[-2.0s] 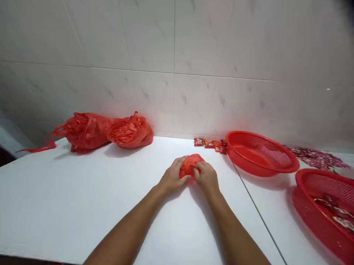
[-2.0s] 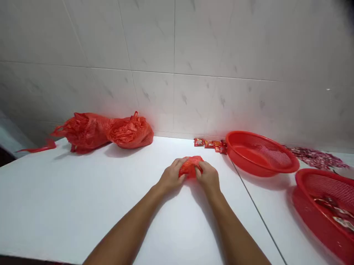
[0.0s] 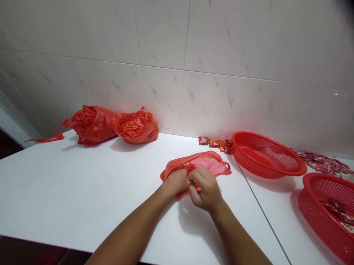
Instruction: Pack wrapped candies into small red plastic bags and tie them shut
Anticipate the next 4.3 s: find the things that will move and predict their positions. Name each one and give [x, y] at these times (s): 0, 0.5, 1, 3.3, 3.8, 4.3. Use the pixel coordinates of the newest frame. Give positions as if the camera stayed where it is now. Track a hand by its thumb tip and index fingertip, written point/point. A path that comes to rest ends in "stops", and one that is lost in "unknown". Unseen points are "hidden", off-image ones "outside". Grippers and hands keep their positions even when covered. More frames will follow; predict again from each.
small red plastic bag: [196, 166] [203, 183] [188, 185] [200, 204] [202, 204] [196, 203]
red plastic colander basket: [332, 215] [332, 215] [332, 215] hidden hidden [210, 143]
batch of wrapped candies: [340, 213] [340, 213] [340, 213] hidden hidden [193, 160]
right hand: [193, 183]/[190, 184] [209, 182]/[206, 177] [199, 196]/[193, 178] unknown

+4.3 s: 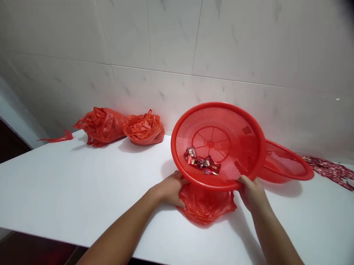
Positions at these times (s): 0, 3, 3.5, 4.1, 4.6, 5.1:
small red plastic bag: [206, 204] [200, 179] [200, 179] [201, 178] [201, 178] [205, 182]
red plastic colander basket: [218, 146] hidden [346, 215] [337, 211] stops
batch of wrapped candies: [202, 161] [197, 174] stops
left hand: [184, 210]/[198, 178] [182, 172]/[181, 162] [175, 168]/[179, 163] [180, 164]/[175, 167] [171, 162]/[172, 163] [173, 159]/[171, 159]

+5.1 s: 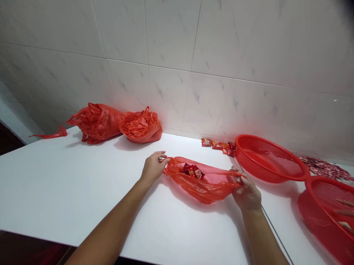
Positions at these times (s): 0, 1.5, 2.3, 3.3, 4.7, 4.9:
small red plastic bag: [202, 182] [207, 177] [211, 177] [212, 169] [201, 167] [204, 168]
left hand: [169, 158]/[168, 158] [210, 132]/[212, 135] [217, 147]/[224, 153] [210, 146]/[205, 147] [207, 143]/[210, 136] [206, 144]/[210, 140]
right hand: [242, 176]/[238, 182] [203, 152]/[201, 134] unknown

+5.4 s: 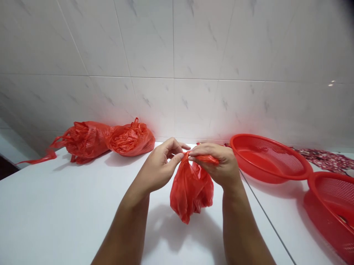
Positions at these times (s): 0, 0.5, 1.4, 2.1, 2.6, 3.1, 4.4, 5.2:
small red plastic bag: [191, 190] [185, 196] [182, 200] [204, 214] hidden hidden hidden hidden
round bundle of red plastic bags: [132, 139] [132, 139] [132, 139] [132, 139] [132, 139] [132, 139] [137, 144] [144, 157]
left hand: [185, 154]/[183, 158] [170, 169]/[174, 170] [198, 157]/[193, 142] [205, 181]/[203, 173] unknown
right hand: [192, 159]/[191, 158] [199, 167]/[206, 176] [181, 169]/[191, 181] [193, 173]/[203, 189] [206, 171]/[199, 172] [202, 169]/[201, 171] [196, 169]/[193, 168] [159, 172]/[162, 157]

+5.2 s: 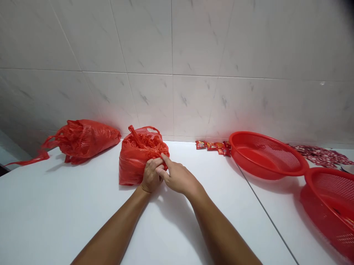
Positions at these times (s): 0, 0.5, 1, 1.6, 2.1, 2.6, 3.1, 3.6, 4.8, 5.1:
small red plastic bag: hidden [161, 156] [167, 144] [194, 203] [181, 174] [182, 178] [193, 174] [188, 171] [185, 187] [188, 192]
round bundle of red plastic bags: [142, 156] [146, 150] [131, 149] [128, 144] stops
left hand: [163, 167]/[163, 169] [159, 160]/[154, 153] [145, 155]/[137, 151] [189, 184]/[198, 174] [193, 196]/[192, 183] [188, 196]/[195, 197] [186, 185]/[186, 170] [174, 175]/[180, 161] [187, 200]/[178, 180] [185, 208]/[180, 195]
right hand: [158, 171]/[161, 155] [170, 154]/[168, 161] [222, 131]/[217, 142] [188, 192]/[181, 194] [196, 194]/[188, 178] [195, 192]/[198, 167] [210, 185]/[203, 171] [210, 186]/[203, 175] [206, 208]/[201, 202] [196, 193]/[192, 193]

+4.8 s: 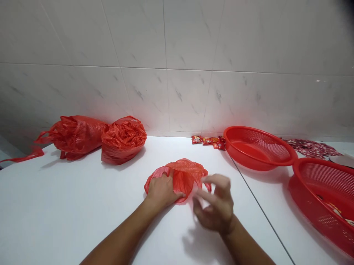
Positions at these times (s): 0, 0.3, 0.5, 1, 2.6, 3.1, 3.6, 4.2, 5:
small red plastic bag: [180, 180] [182, 184] [186, 193] [191, 195] [199, 202] [200, 203] [197, 202] [196, 206] [192, 209]
red plastic colander basket: [326, 199] [326, 199] [326, 199] [326, 199] [326, 199] [287, 157] [270, 138] [203, 151] [199, 146]
batch of wrapped candies: [335, 210] [335, 210] [335, 210] [335, 210] [335, 210] [277, 174] [236, 148] [191, 164] [190, 164]
left hand: [181, 192]/[173, 173] [178, 199]/[175, 187] [180, 213]/[183, 184] [184, 213]/[195, 182] [175, 219]/[186, 187] [174, 224]/[185, 190] [172, 224]/[183, 192] [171, 218]/[182, 187] [171, 217]/[184, 185]
right hand: [196, 196]/[190, 189] [189, 185]/[186, 185] [192, 203]/[191, 176] [200, 216]/[193, 177] unknown

